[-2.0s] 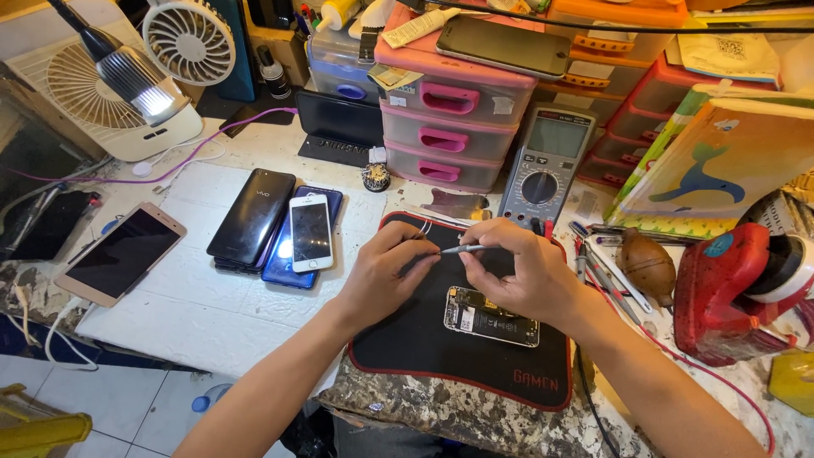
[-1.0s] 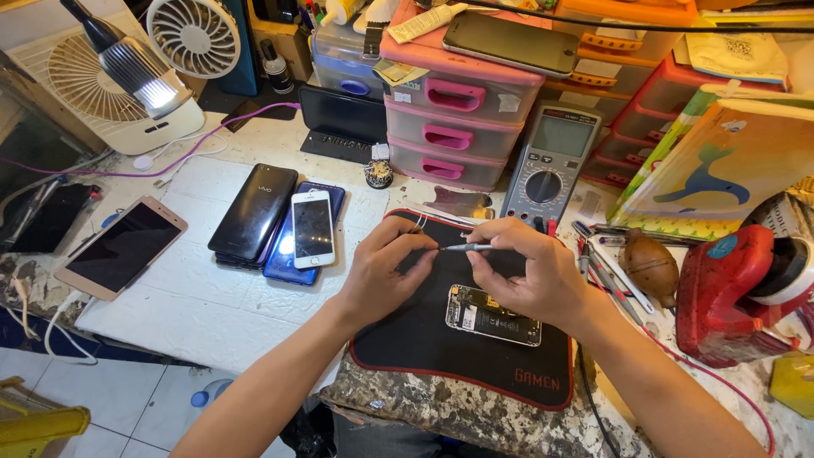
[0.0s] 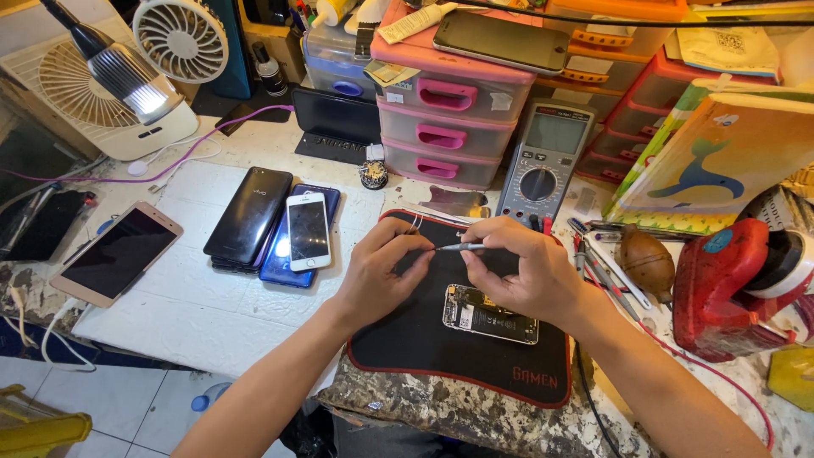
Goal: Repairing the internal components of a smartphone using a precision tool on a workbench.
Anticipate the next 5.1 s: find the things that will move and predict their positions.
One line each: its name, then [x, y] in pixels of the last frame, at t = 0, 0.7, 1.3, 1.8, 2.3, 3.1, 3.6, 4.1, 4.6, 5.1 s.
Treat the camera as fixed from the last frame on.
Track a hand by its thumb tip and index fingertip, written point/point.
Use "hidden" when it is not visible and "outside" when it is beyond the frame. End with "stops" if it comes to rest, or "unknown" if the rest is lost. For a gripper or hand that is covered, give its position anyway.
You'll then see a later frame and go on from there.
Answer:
silver precision screwdriver: [473, 247] [479, 241] [487, 230] [488, 224] [490, 222] [496, 220] [492, 226] stops
right hand: [463, 254]/[484, 239] [465, 245]/[487, 228] [475, 237]/[502, 207] [479, 232]/[508, 196] [479, 228]/[510, 196] [484, 226]/[523, 196] [479, 232]/[517, 203] [478, 233]/[516, 204] [476, 232]/[511, 203] [477, 234]/[508, 204]

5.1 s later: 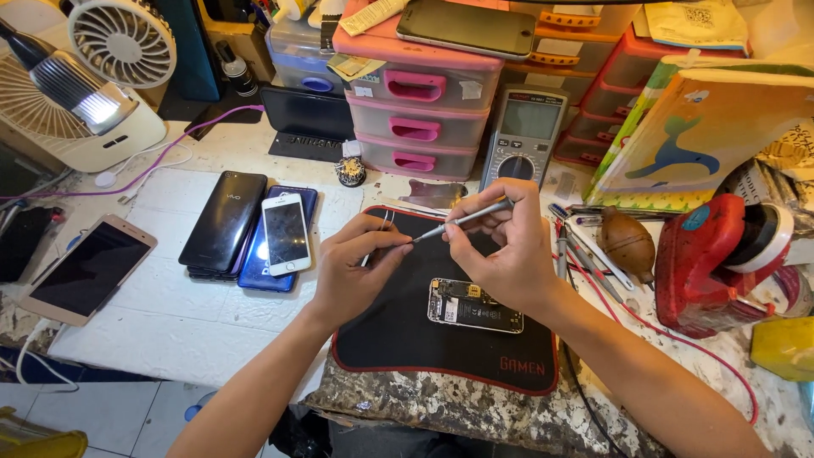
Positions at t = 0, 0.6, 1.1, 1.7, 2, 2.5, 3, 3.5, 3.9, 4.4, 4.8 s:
silver precision screwdriver: [464, 220] [462, 215] [460, 218] [477, 225] [462, 241] [450, 257] [445, 263] [443, 264] [443, 264] [440, 269] [434, 269]
curved metal tweezers: [376, 239] [370, 241] [372, 239] [399, 277] [397, 296] stops
left hand: [409, 244]/[410, 240] [405, 245]/[403, 238] [408, 249]/[404, 239] [401, 282]/[409, 286] [404, 294]/[401, 305] stops
right hand: [452, 228]/[481, 195] [454, 224]/[486, 192] [446, 229]/[482, 192] [467, 229]/[491, 203] [454, 249]/[465, 225] [448, 270]/[446, 245] [443, 279]/[435, 254] [444, 280]/[435, 256] [444, 279]/[435, 257] [440, 280]/[432, 261] [436, 285]/[419, 260]

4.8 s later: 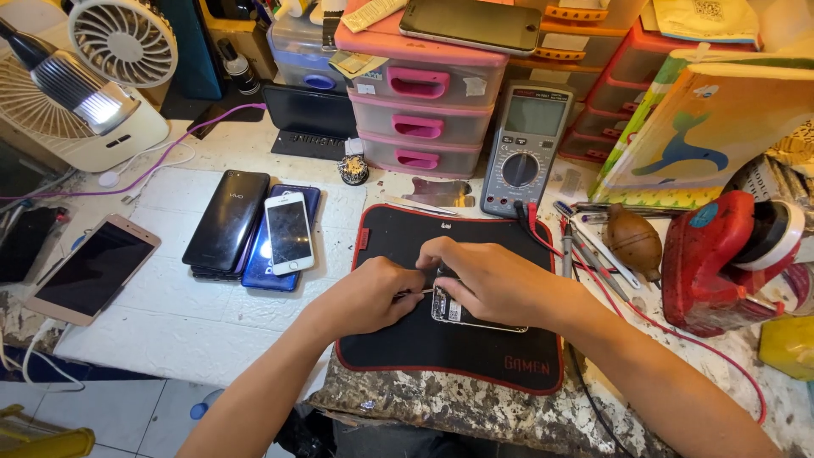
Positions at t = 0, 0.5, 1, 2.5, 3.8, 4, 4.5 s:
silver precision screwdriver: [439, 267] hidden hidden hidden hidden hidden [491, 230]
curved metal tweezers: [408, 294] [410, 293] [406, 295] [408, 294] [394, 255] [348, 221] [334, 202]
left hand: [413, 295]/[410, 304] [413, 296]/[408, 305] [414, 296]/[406, 307] [413, 296]/[407, 304] [402, 262]/[401, 256] [368, 214]/[372, 216] [338, 203]/[350, 207]
right hand: [441, 283]/[424, 258] [435, 278]/[429, 255] [424, 287]/[421, 251] [433, 281]/[423, 259] [500, 248]/[462, 220] [532, 256]/[482, 219] [508, 265]/[501, 252]

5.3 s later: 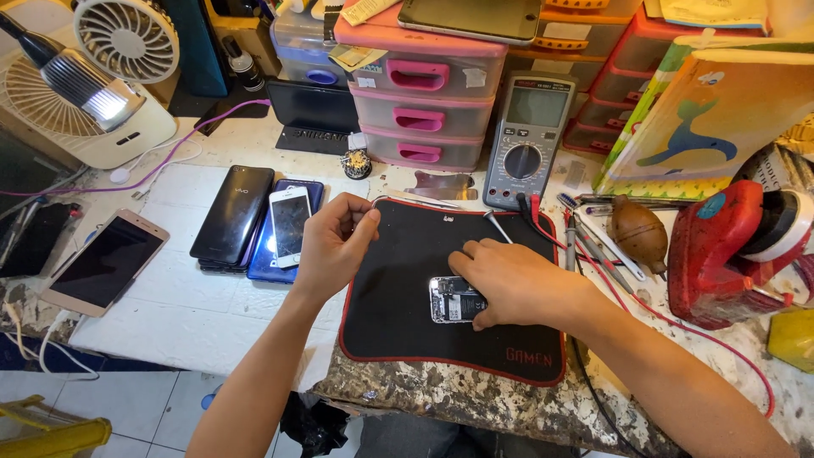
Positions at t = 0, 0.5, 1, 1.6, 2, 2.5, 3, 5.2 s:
curved metal tweezers: [359, 215] [408, 259] [415, 267] [411, 262] [411, 260] [404, 253] [401, 253] hidden
opened smartphone with exposed internals: [477, 300] [481, 301] [475, 308] [469, 301] [465, 295] [459, 288] [460, 286] [472, 280]
left hand: [372, 214]/[379, 215] [407, 259]/[433, 256] [429, 284]/[436, 281] [423, 274]/[432, 276] [421, 271]/[434, 271] [416, 265]/[429, 261] [411, 261]/[425, 258] outside
right hand: [476, 331]/[461, 267] [473, 332]/[475, 274] [462, 331]/[468, 282] [456, 325]/[460, 277] [454, 318]/[459, 270] [450, 309]/[463, 272] [447, 307]/[462, 273] [458, 302]/[461, 271]

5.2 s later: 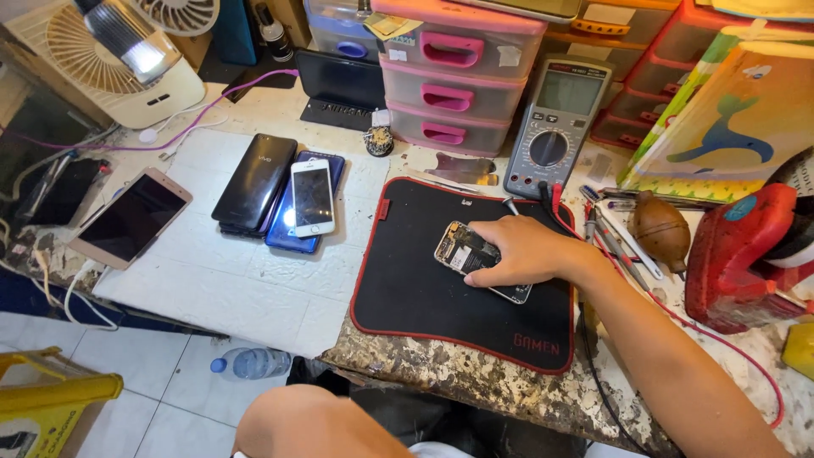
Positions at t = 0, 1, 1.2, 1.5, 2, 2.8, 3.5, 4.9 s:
left hand: outside [431, 253]/[424, 258] [432, 253]/[422, 259] [431, 253]/[421, 259] [432, 250]/[418, 259] [434, 254]/[417, 264] stops
right hand: [467, 282]/[472, 254] [466, 289]/[456, 237] stops

